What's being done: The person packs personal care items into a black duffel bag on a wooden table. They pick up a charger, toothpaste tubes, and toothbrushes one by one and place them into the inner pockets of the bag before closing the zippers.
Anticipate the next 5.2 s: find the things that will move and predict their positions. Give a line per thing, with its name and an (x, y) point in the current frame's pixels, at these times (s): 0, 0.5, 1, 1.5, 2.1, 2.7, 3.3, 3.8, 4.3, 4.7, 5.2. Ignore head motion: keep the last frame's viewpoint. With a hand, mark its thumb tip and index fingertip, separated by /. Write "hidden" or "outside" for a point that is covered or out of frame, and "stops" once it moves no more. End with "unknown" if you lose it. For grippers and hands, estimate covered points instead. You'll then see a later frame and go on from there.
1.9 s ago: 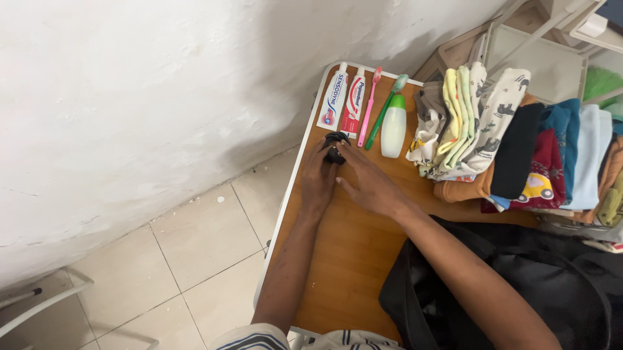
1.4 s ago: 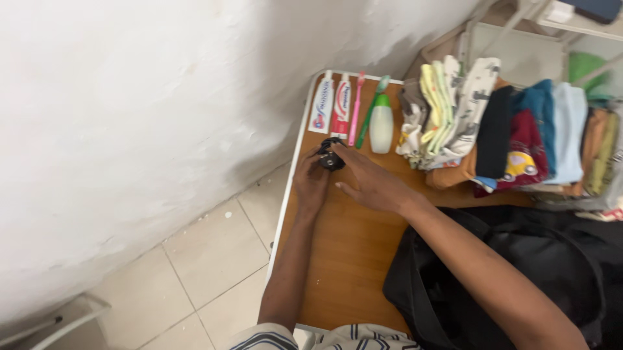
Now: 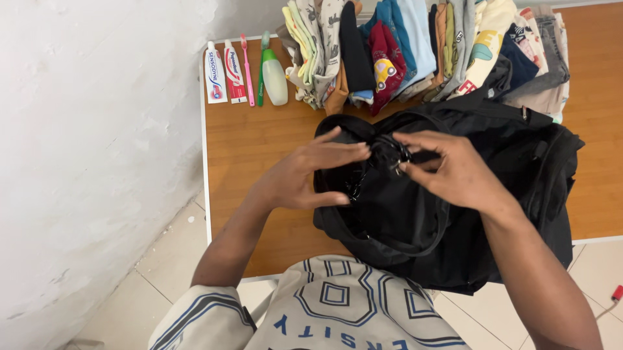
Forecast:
black coiled charger bundle: (388, 154) (372, 206) hidden hidden hidden hidden hidden hidden hidden hidden hidden
black duffel bag: (453, 204) (469, 198) (467, 193) (467, 198) (457, 191) (455, 192) (458, 193) (459, 193) (465, 195) (468, 195) (468, 190)
left hand: (347, 204)/(366, 157) (375, 191)/(344, 197) (396, 182)/(365, 190) (391, 196)/(383, 192) (352, 215)/(349, 209) (361, 211)/(353, 210) (375, 221)/(363, 214) (386, 224)/(378, 215) (391, 232)/(373, 229) (415, 221)/(393, 217) (406, 229)/(386, 229)
right hand: (402, 167)/(393, 132) (375, 210)/(371, 190) (397, 220)/(398, 215) (374, 260)/(362, 241) (373, 224)/(371, 213) (376, 215)/(377, 211) (383, 238)/(374, 225) (393, 237)/(389, 227) (414, 227)/(409, 222) (419, 227)/(414, 221) (429, 214)/(429, 209)

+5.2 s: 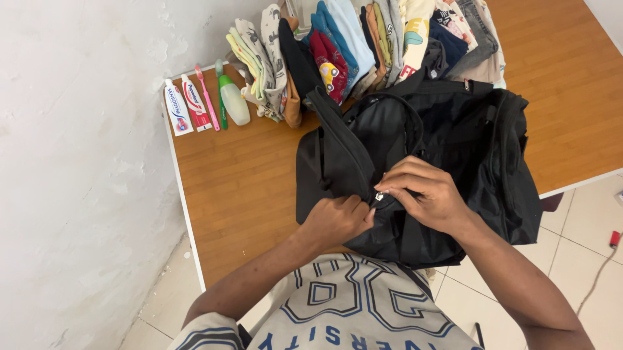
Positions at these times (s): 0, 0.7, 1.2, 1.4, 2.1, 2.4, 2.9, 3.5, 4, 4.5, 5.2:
black duffel bag: (421, 163) (420, 167) (419, 162) (423, 164) (421, 165) (421, 163) (420, 160) (417, 159) (413, 156) (410, 152) (411, 148)
left hand: (373, 212)/(355, 216) (373, 225)/(355, 228) (370, 220)/(398, 209) (379, 215)/(393, 208) (380, 229)/(379, 214) (383, 236)/(385, 224) (378, 201)/(386, 180) (375, 221)/(382, 213) (367, 197)/(384, 175) (378, 196)/(378, 179) (389, 202)/(374, 187)
right hand: (383, 190)/(381, 186) (398, 155)/(395, 153) (406, 179)/(400, 166) (408, 175)/(403, 164) (398, 157)/(395, 148) (393, 128)/(392, 118) (392, 127)/(391, 120) (373, 102)/(372, 93) (368, 109)/(364, 100) (365, 106)/(362, 99) (346, 103)/(336, 97)

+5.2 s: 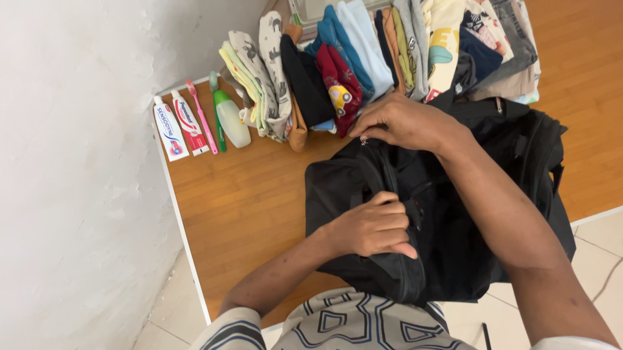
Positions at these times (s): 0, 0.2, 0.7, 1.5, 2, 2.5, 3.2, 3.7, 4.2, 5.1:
black duffel bag: (438, 199) (435, 203) (438, 206) (432, 206) (432, 202) (433, 205) (443, 200) (460, 203) (456, 201) (462, 207)
left hand: (413, 259)/(395, 240) (415, 270)/(392, 250) (385, 196)/(393, 183) (395, 178)/(395, 181) (402, 175)/(393, 184) (400, 175)/(393, 184) (378, 158)/(399, 146) (407, 176)/(412, 167) (407, 171)/(409, 168) (448, 221)/(412, 199)
right hand: (363, 140)/(352, 133) (364, 144)/(355, 137) (374, 152)/(357, 138) (378, 146)/(373, 143) (366, 143)/(361, 141) (358, 150)/(351, 148) (395, 215)/(410, 161) (436, 230)/(465, 195) (436, 216)/(438, 190) (533, 202)/(573, 186)

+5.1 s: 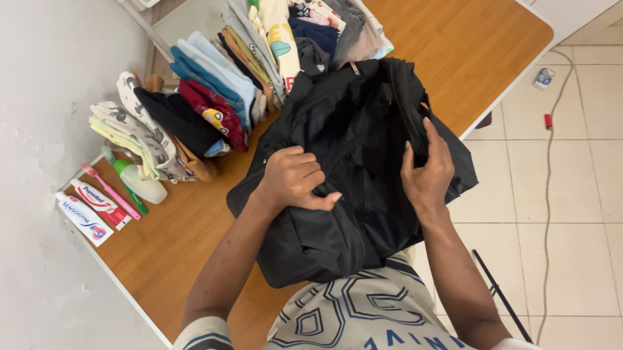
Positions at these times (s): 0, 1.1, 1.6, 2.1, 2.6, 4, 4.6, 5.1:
black duffel bag: (352, 173) (408, 152) (410, 161) (402, 164) (431, 120) (369, 149) (349, 114) (346, 107)
left hand: (341, 190)/(304, 185) (442, 164)/(403, 168) (426, 91)/(468, 72) (428, 76)/(461, 70) (384, 24)/outside (234, 155)/(229, 137) (207, 74)/(198, 63) (211, 68)/(200, 59)
right hand: (410, 143)/(427, 119) (426, 89)/(432, 56) (408, 202)/(427, 156) (436, 225)/(439, 210) (559, 156)/(561, 153) (512, 63)/(499, 65) (479, 22)/(485, 23) (470, 32)/(474, 29)

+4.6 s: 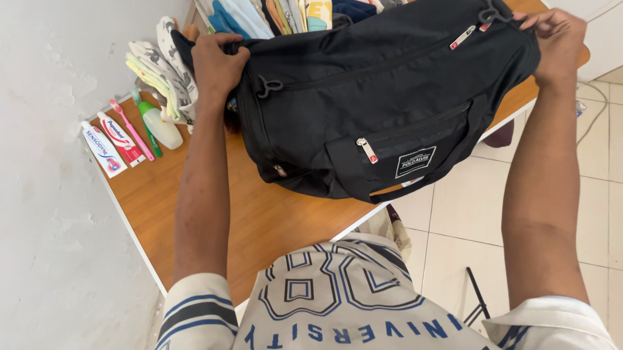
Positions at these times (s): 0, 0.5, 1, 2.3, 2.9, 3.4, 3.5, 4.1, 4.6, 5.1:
black duffel bag: (375, 102) (372, 97) (370, 101) (367, 85) (372, 88) (373, 94) (368, 94) (372, 102) stops
left hand: (243, 45)/(236, 33) (248, 41)/(238, 31) (250, 47)/(242, 37) (284, 177)/(284, 161) (359, 126)/(358, 101) (358, 126)/(351, 98) (356, 129)/(348, 102) (351, 144)/(344, 129) (349, 153)/(349, 135) (348, 163)/(349, 146)
right hand: (523, 24)/(529, 26) (512, 34)/(516, 32) (465, 80)/(461, 63) (358, 46)/(364, 64) (367, 79)/(363, 88) (361, 104)/(361, 98) (356, 116)/(360, 103) (360, 139)/(361, 134) (357, 147)/(362, 137) (367, 152)/(368, 143)

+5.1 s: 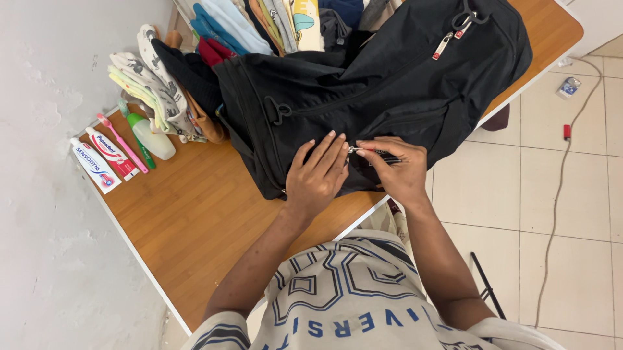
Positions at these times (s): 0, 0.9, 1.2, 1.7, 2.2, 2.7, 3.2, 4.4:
black duffel bag: (364, 99) (365, 105) (362, 108) (374, 107) (369, 111) (364, 116) (362, 121) (368, 115)
left hand: (344, 162)/(344, 146) (342, 165)/(344, 150) (350, 170)/(346, 153) (394, 137)/(380, 135) (369, 131)/(366, 133) (377, 149)/(389, 113) (393, 137)/(395, 133) (372, 162)/(380, 130)
right hand: (362, 151)/(362, 142) (420, 133)/(423, 126) (457, 123)/(460, 118) (468, 122)/(476, 116) (377, 186)/(394, 176) (374, 212)/(391, 214) (372, 218)/(385, 215) (384, 188)/(390, 185)

